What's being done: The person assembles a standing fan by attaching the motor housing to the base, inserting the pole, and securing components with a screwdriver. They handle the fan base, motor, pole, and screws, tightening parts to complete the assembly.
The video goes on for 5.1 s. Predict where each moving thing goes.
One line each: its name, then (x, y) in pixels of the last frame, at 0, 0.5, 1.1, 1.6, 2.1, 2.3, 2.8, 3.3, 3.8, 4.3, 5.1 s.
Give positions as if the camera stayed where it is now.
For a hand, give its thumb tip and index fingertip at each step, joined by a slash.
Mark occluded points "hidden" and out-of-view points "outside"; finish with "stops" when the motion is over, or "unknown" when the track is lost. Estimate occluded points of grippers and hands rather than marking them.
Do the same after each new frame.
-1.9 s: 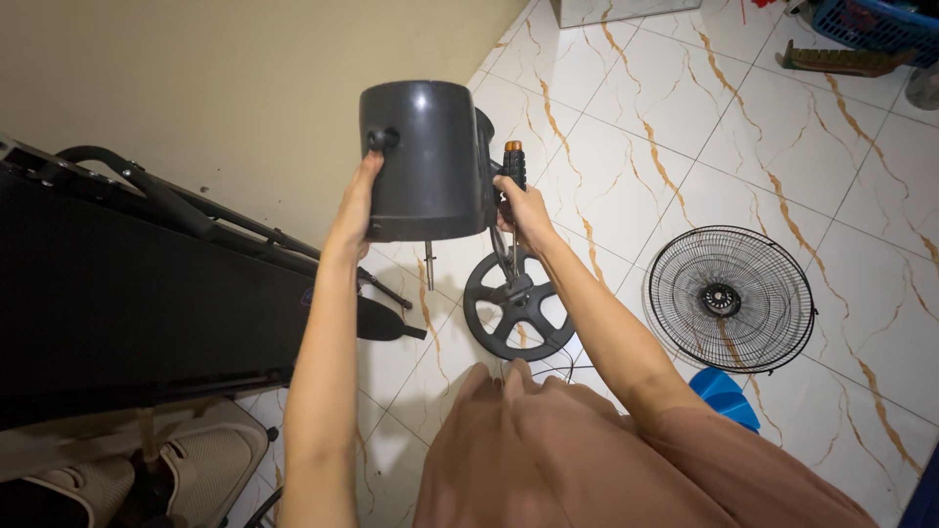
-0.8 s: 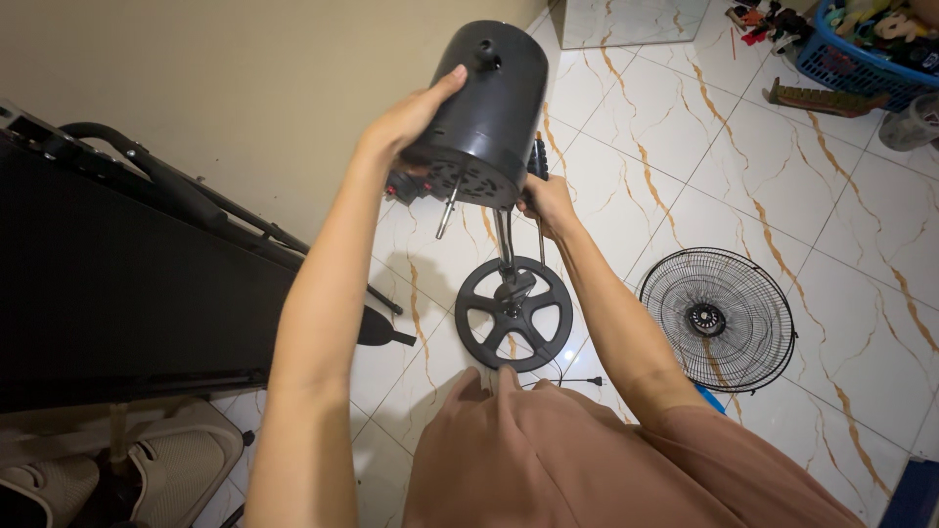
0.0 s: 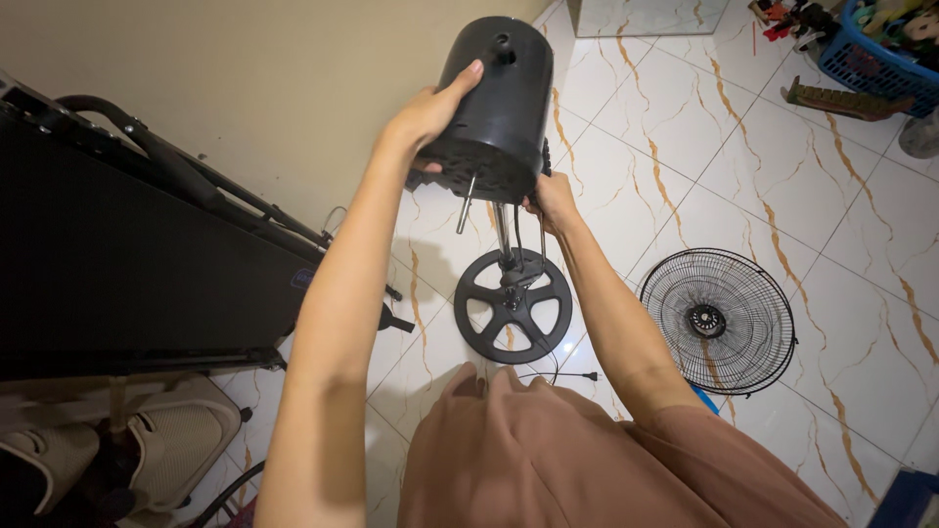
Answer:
black fan motor housing: (490, 110) (499, 121) (500, 123) (502, 129) (449, 112) stops
screwdriver with black and orange handle: (544, 182) (542, 194) (540, 199) (541, 210) (584, 272) (587, 285) (602, 290) (621, 294) (619, 301) (651, 269) (569, 282)
small metal screw: hidden hidden hidden hidden (559, 275) (559, 287) (572, 293) (573, 297) (576, 304) (546, 290) hidden
left hand: (480, 70)/(447, 102) (491, 89)/(458, 95) (489, 92)/(468, 101) (458, 88)/(437, 72) (481, 286)/(483, 282) (548, 296)/(546, 287) (566, 295)/(566, 286) (567, 298)/(569, 289) (571, 308)/(572, 303) (536, 290)/(547, 285) (473, 209)/(476, 206)
right hand: (526, 168)/(523, 185) (522, 189)/(519, 200) (519, 192)/(521, 203) (526, 199)/(523, 205) (585, 244)/(550, 247) (592, 256)/(551, 255) (590, 276)/(579, 270) (580, 307)/(592, 292) (581, 309)/(590, 304) (628, 276)/(640, 276) (576, 272)/(585, 264)

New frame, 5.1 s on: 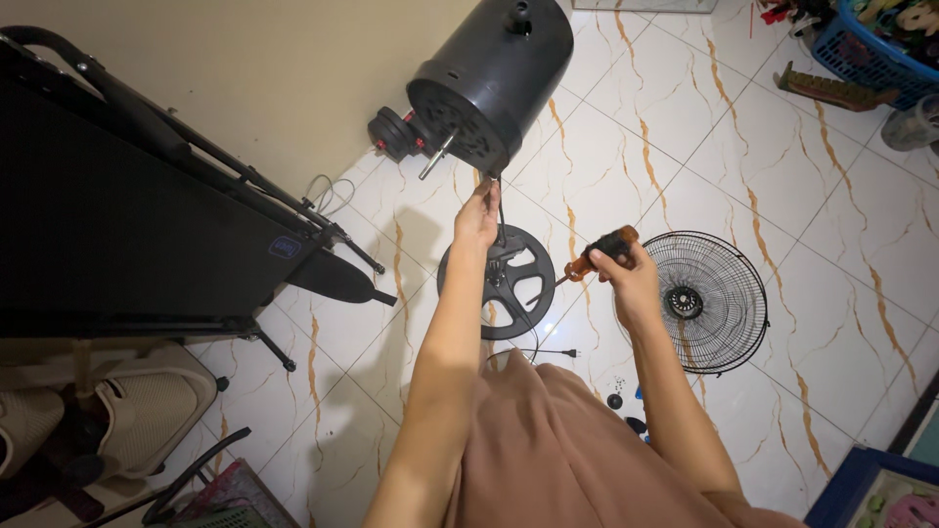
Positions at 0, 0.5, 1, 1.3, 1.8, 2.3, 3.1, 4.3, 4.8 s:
black fan motor housing: (491, 82) (491, 82) (491, 82) (491, 82) (491, 82) (491, 82) (491, 82) (557, 72) (565, 71)
screwdriver with black and orange handle: (587, 263) (591, 271) (584, 256) (571, 254) (570, 246) (569, 245) (567, 246) (575, 249) (581, 254)
left hand: (487, 182)/(490, 180) (485, 179)/(487, 177) (492, 175)/(491, 171) (502, 177)/(501, 175) (511, 185)/(511, 181) (516, 184)/(516, 181) (518, 184)/(518, 178) (501, 181)/(521, 181) (502, 181)/(520, 183)
right hand: (595, 253)/(604, 246) (605, 265)/(615, 255) (610, 275)/(616, 265) (589, 273)/(594, 260) (584, 268)/(593, 254) (580, 267)/(592, 254) (570, 271)/(587, 255) (589, 273)/(593, 261) (591, 284)/(602, 268)

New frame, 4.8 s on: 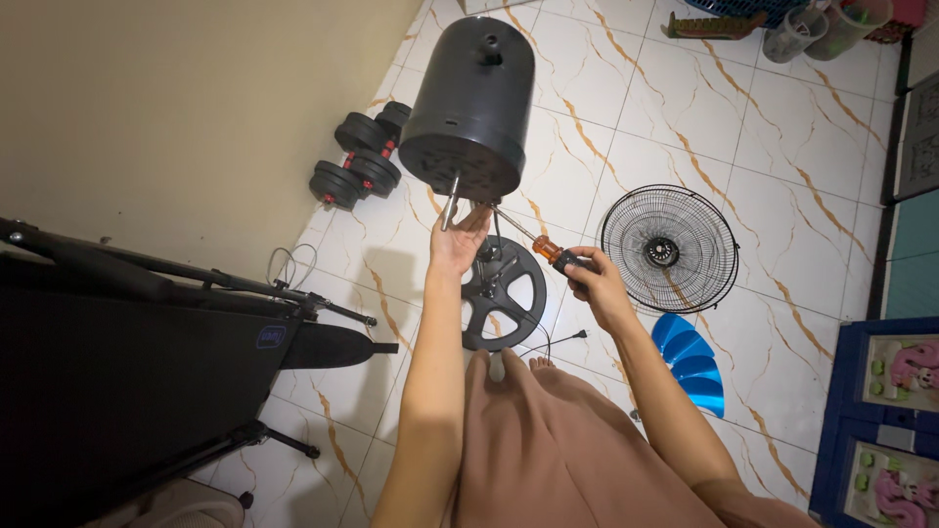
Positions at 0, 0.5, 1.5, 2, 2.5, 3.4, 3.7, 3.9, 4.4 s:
black fan motor housing: (469, 109) (447, 91) (448, 92) (446, 95) stops
screwdriver with black and orange handle: (547, 248) (545, 253) (540, 254) (534, 252) stops
right hand: (566, 271)/(570, 253) (557, 277)/(566, 260) (547, 281)/(563, 261) (543, 280)/(558, 261) (546, 279)/(555, 269) (548, 273)/(563, 265) (554, 262)/(551, 279) (538, 280)/(559, 262) (553, 273)/(559, 271)

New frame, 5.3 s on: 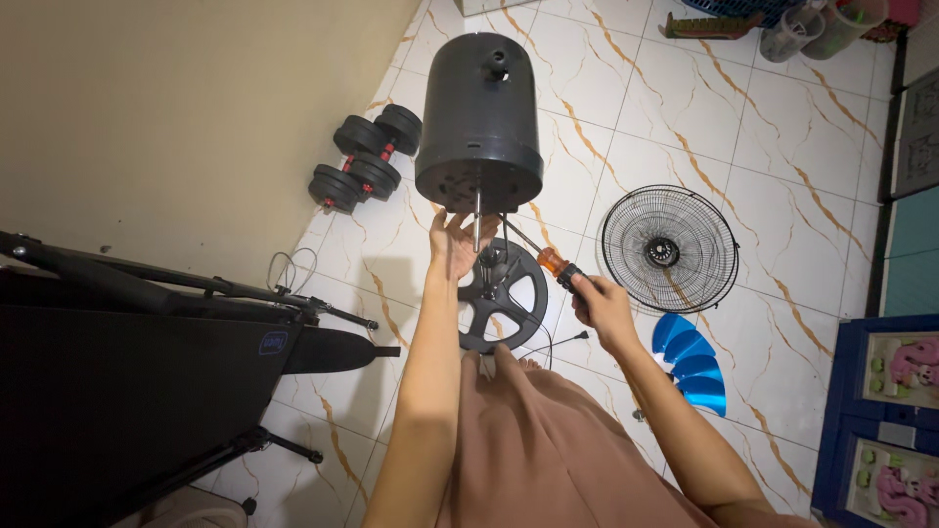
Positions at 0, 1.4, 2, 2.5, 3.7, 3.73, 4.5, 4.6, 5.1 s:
black fan motor housing: (480, 123) (471, 121) (468, 124) (471, 131) (477, 180) (477, 180) (448, 207) (446, 211) (449, 233)
screwdriver with black and orange handle: (552, 261) (544, 261) (545, 262) (543, 268) (539, 279) (537, 276) (551, 283) (556, 273) (528, 216)
left hand: (441, 209)/(476, 205) (440, 209)/(467, 206) (448, 207)/(466, 203) (442, 207)/(463, 211) (397, 170)/(395, 152) (392, 186)/(393, 173) (454, 262)/(436, 243) (440, 254)/(441, 246) (435, 265)/(441, 267)
right hand: (577, 278)/(575, 289) (565, 282)/(569, 279) (561, 280)/(571, 269) (568, 269)/(556, 288) (558, 284)/(551, 292) (557, 285)/(550, 293) (562, 298)/(554, 300) (558, 296)/(552, 290) (518, 242)/(516, 225)

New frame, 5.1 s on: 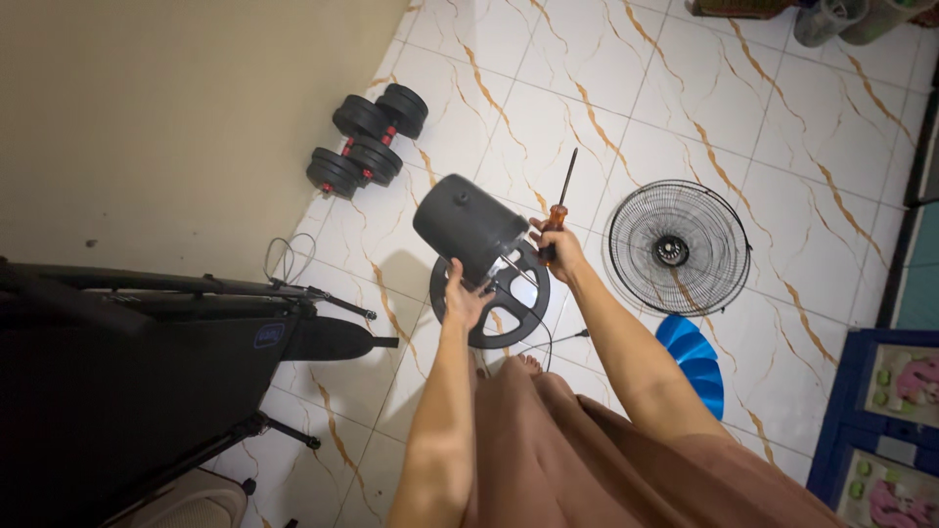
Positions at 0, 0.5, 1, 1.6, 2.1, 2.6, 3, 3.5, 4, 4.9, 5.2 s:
black fan motor housing: (468, 226) (470, 230) (469, 231) (466, 237) (457, 233) (453, 231) (476, 188) (446, 193) (453, 197) (451, 169) (453, 153)
screwdriver with black and orange handle: (556, 217) (550, 229) (542, 236) (541, 249) (537, 240) (543, 240) (516, 216) (597, 209) (536, 215) (548, 212) (557, 207)
left hand: (451, 262)/(456, 259) (445, 264)/(451, 263) (433, 257)/(442, 261) (431, 268)/(442, 268) (422, 269)/(435, 264) (413, 271)/(435, 266) (441, 259)/(473, 250) (413, 239)/(438, 232) (477, 269)/(466, 248) (479, 242)/(474, 228) (478, 241)/(470, 224)
right hand: (542, 245)/(542, 225) (536, 260)/(536, 239) (528, 262)/(529, 243) (526, 278)/(528, 258) (519, 272)/(524, 249) (524, 277)/(527, 254) (505, 280)/(500, 247) (574, 212)/(581, 220) (526, 216)/(516, 218) (532, 210)/(519, 204) (537, 204)/(524, 199)

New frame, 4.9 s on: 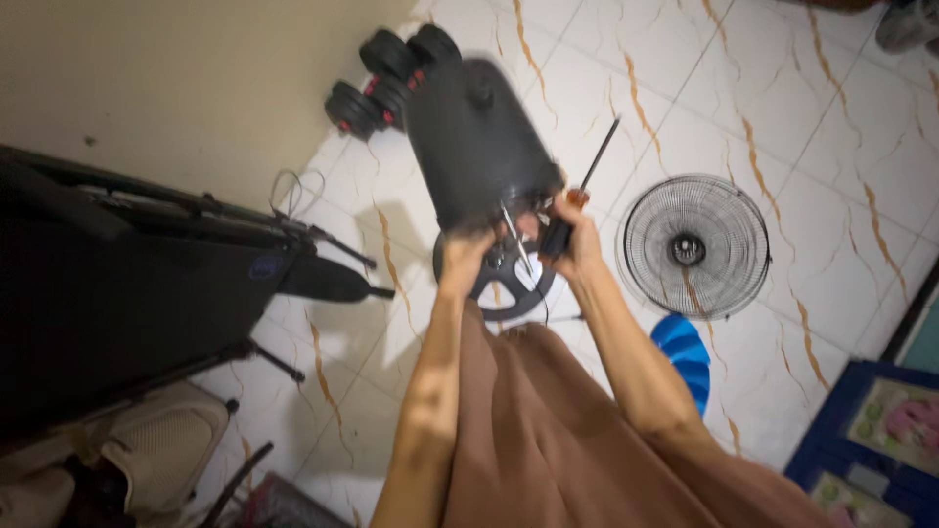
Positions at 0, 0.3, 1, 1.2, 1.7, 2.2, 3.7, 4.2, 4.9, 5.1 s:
black fan motor housing: (478, 144) (484, 126) (479, 116) (482, 116) (460, 108) (468, 101) (465, 89) (470, 83) stops
screwdriver with black and orange handle: (575, 199) (587, 195) (589, 189) (590, 186) (578, 185) (582, 250) (566, 235) (564, 236) (562, 248) (561, 249)
left hand: (499, 223)/(495, 208) (500, 221)/(494, 202) (497, 215)/(487, 199) (505, 229)/(488, 203) (486, 197)/(488, 188) (479, 186)/(479, 178) (479, 185)/(477, 167) stops
right hand: (560, 195)/(546, 188) (567, 189)/(553, 182) (570, 185)/(555, 185) (572, 181)/(556, 191) (556, 182)/(555, 197) (579, 275)/(588, 250) (568, 253)/(587, 231) (569, 252)/(581, 241) (579, 261)/(574, 251) (567, 274)/(580, 254)

